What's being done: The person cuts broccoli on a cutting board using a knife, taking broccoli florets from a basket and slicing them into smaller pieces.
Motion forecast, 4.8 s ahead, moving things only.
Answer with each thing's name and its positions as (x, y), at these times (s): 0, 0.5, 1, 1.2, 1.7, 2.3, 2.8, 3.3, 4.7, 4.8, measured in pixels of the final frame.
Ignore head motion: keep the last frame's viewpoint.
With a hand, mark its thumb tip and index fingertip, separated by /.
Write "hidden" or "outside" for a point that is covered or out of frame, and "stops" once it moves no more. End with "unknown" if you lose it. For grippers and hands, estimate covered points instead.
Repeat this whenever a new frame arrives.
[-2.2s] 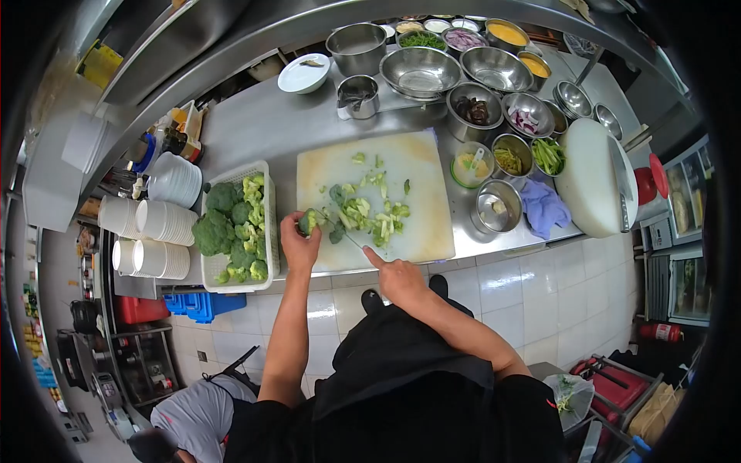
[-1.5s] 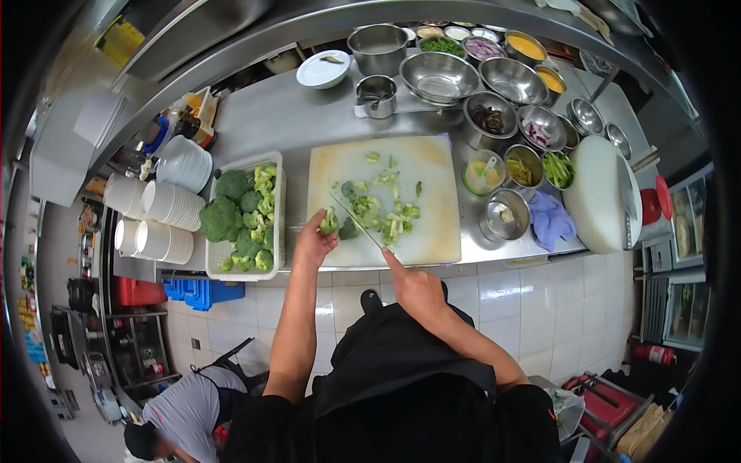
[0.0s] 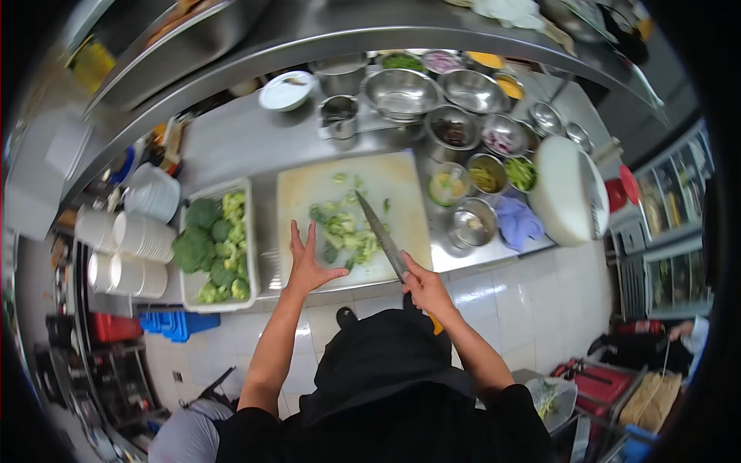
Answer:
knife with orange handle: (390, 249) (367, 291) (379, 308) (447, 350) (537, 437) (513, 397) (370, 306) (345, 256) (351, 245) (353, 244)
bunch of broccoli trimmings: (350, 235) (363, 234) (380, 232) (456, 252) (547, 403) stops
large broccoli head: (193, 249) (193, 249) (193, 249) (193, 249) (193, 249) (193, 249) (197, 249) (181, 250) (313, 204) (312, 208)
left hand: (347, 267)/(315, 223) (376, 243)/(369, 225) (394, 256)/(395, 247) (491, 307)/(498, 300) (575, 441)/(589, 426) (426, 331)/(421, 322) (203, 273)/(187, 241) (180, 269)/(160, 242) (311, 214)/(305, 188) (306, 221)/(301, 192)
right hand: (405, 277)/(402, 255) (368, 297)/(374, 276) (376, 316)/(387, 293) (445, 352)/(460, 333) (541, 438)/(540, 435) (502, 410)/(517, 395) (377, 337)/(384, 308) (355, 275)/(351, 252) (369, 281)/(359, 248) (370, 280)/(360, 246)

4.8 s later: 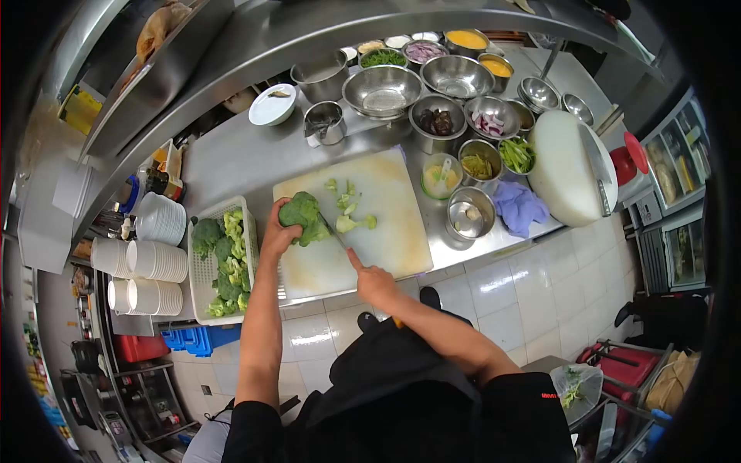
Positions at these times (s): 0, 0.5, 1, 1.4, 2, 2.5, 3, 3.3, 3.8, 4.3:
knife with orange handle: (346, 248) (349, 272) (362, 274) (370, 261) (345, 265) (344, 270) (347, 265) (359, 258) (340, 270) (340, 273)
large broccoli head: (303, 216) (296, 239) (309, 237) (299, 236) (305, 231) (301, 236) (304, 236) (296, 238) (300, 237) (302, 232)
left hand: (297, 230)/(290, 203) (300, 254)/(279, 229) (313, 246)/(303, 214) (298, 254)/(281, 215) (298, 248)/(287, 219) (302, 249)/(287, 222) (302, 250)/(292, 217) (296, 254)/(286, 228) (295, 252)/(284, 230) (299, 247)/(284, 222)
right hand: (366, 282)/(354, 249) (385, 311)/(365, 275) (375, 307)/(360, 275) (393, 292)/(377, 261) (381, 299)/(359, 268) (381, 310)/(358, 274) (371, 295)/(353, 265) (382, 284)/(365, 253) (375, 307)/(351, 276) (375, 309)/(352, 276)

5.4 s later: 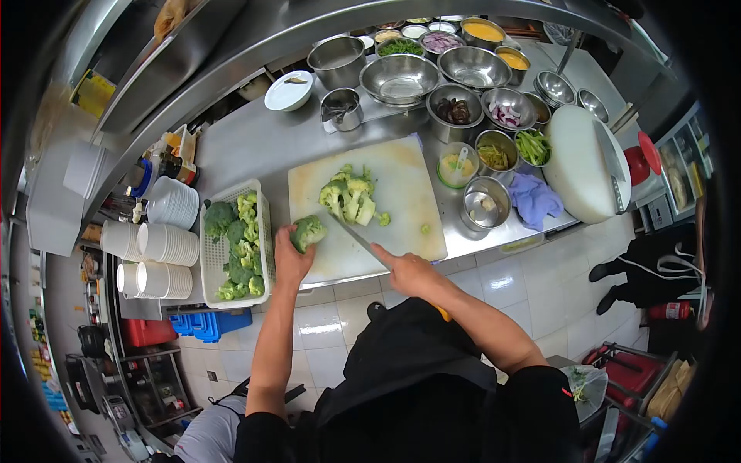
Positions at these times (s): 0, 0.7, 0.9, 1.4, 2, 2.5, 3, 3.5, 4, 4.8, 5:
knife with orange handle: (367, 245) (358, 258) (355, 261) (352, 259) (354, 263) (356, 262) (360, 261) (358, 267) (365, 269) (391, 265) (371, 275)
large broccoli head: (308, 231) (310, 229) (308, 230) (310, 232) (312, 234) (312, 228) (315, 228) (297, 246) (306, 249) (312, 242) (309, 253)
left hand: (308, 244)/(294, 220) (309, 241)/(296, 221) (310, 241)/(298, 223) (310, 242)/(299, 222) (315, 248)/(305, 216) (308, 242)/(299, 218) (303, 245)/(306, 216) (299, 255)/(284, 238) (298, 242)/(298, 233) (309, 252)/(302, 231) (308, 265)/(299, 246)
right hand: (394, 275)/(375, 243) (391, 293)/(367, 260) (387, 294)/(364, 264) (383, 292)/(362, 261) (383, 297)/(363, 266) (391, 288)/(365, 260) (390, 277)/(364, 252) (391, 295)/(368, 269) (412, 294)/(380, 274) (419, 291)/(403, 263) (406, 303)/(385, 276)

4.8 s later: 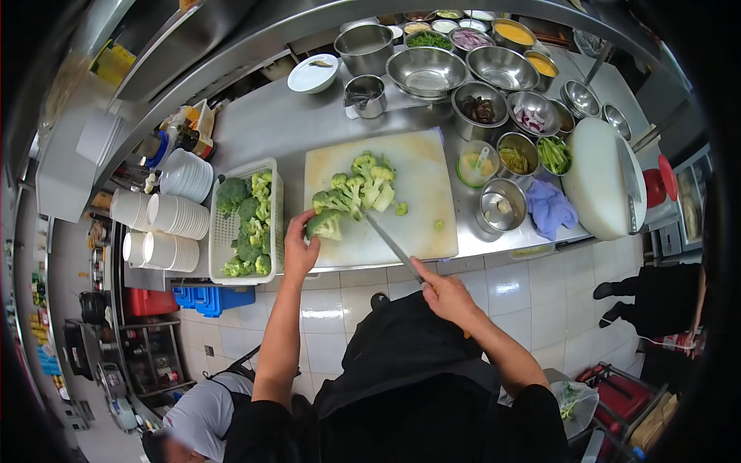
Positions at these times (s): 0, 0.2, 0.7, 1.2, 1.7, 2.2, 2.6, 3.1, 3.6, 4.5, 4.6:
knife with orange handle: (402, 257) (380, 266) (358, 266) (364, 268) (360, 273) (357, 272) (361, 259) (359, 264) (370, 269) (351, 263) (352, 263)
left hand: (319, 236)/(314, 214) (317, 249)/(310, 229) (314, 247)/(306, 229) (306, 249)/(304, 228) (322, 245)/(308, 224) (323, 246)/(309, 225) (323, 246)/(315, 219) (316, 243)/(307, 225) (317, 244)/(311, 224) (315, 247)/(309, 234) (314, 247)/(307, 234)
right hand: (427, 287)/(413, 257) (412, 297)/(394, 268) (392, 299)/(372, 270) (402, 304)/(380, 274) (398, 309)/(375, 278) (393, 307)/(373, 275) (396, 290)/(373, 262) (397, 298)/(372, 267) (392, 286)/(373, 258) (387, 297)/(362, 268) (388, 288)/(362, 265)

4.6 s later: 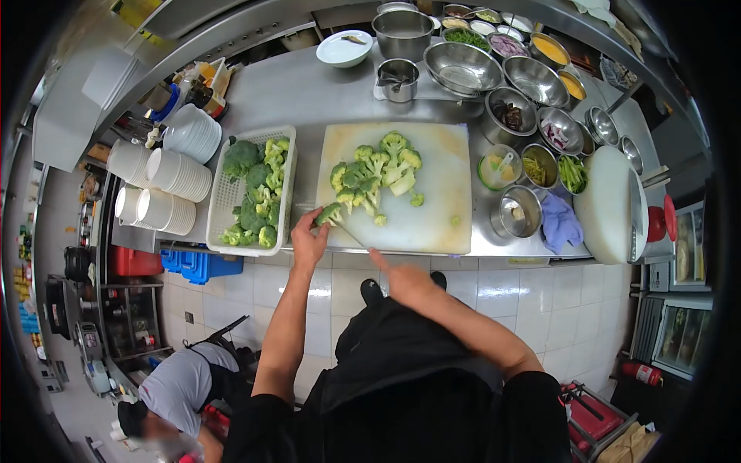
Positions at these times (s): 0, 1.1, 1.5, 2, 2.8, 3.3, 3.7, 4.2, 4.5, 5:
knife with orange handle: (365, 247) (382, 274) (402, 259) (387, 258) (386, 266) (392, 256) (389, 257) (391, 264) (392, 261) (394, 259)
small broccoli floret: hidden (339, 209) (337, 214) (336, 232) hidden hidden hidden hidden hidden hidden
small broccoli floret: hidden hidden hidden (348, 204) (347, 203) (340, 226) (339, 227) (346, 237) (271, 214) hidden
left hand: (325, 225)/(319, 210) (289, 213)/(263, 195) (342, 224)/(334, 206) (332, 239)/(331, 226) (344, 213)/(341, 190) (344, 237)/(337, 231) (343, 238)/(337, 238) (348, 244)/(341, 246) (287, 217)/(265, 209) (355, 204)/(349, 189)
right hand: (398, 277)/(375, 250) (408, 294)/(392, 268) (423, 288)/(412, 258) (417, 296)/(403, 263) (411, 287)/(394, 257) (419, 293)/(405, 261) (415, 292)/(394, 262) (411, 287)/(396, 259) (417, 288)/(403, 259) (417, 283)/(403, 254)

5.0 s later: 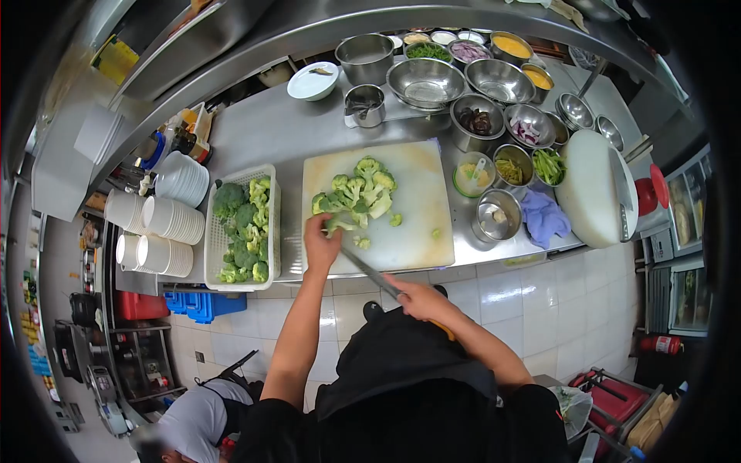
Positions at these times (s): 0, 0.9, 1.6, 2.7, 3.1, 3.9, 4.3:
knife with orange handle: (379, 279) (377, 277) (378, 269) (371, 284) (375, 281) (373, 272) (366, 267)
small broccoli floret: (339, 222) (246, 243) hidden hidden hidden hidden hidden
branched broccoli floret: (323, 204) (323, 204) (325, 230) (335, 236) (333, 235) (324, 233) (322, 233)
left hand: (337, 231)/(329, 218) (263, 240)/(232, 231) (335, 251)/(323, 246) (331, 255)/(323, 249) (258, 250)/(238, 239) (321, 242)/(306, 233) (327, 241)/(307, 235)
right hand: (403, 299)/(386, 274) (402, 300)/(386, 271) (410, 305)/(395, 275) (409, 316)/(387, 288) (410, 309)/(390, 283) (401, 302)/(386, 271) (393, 296)/(379, 266)

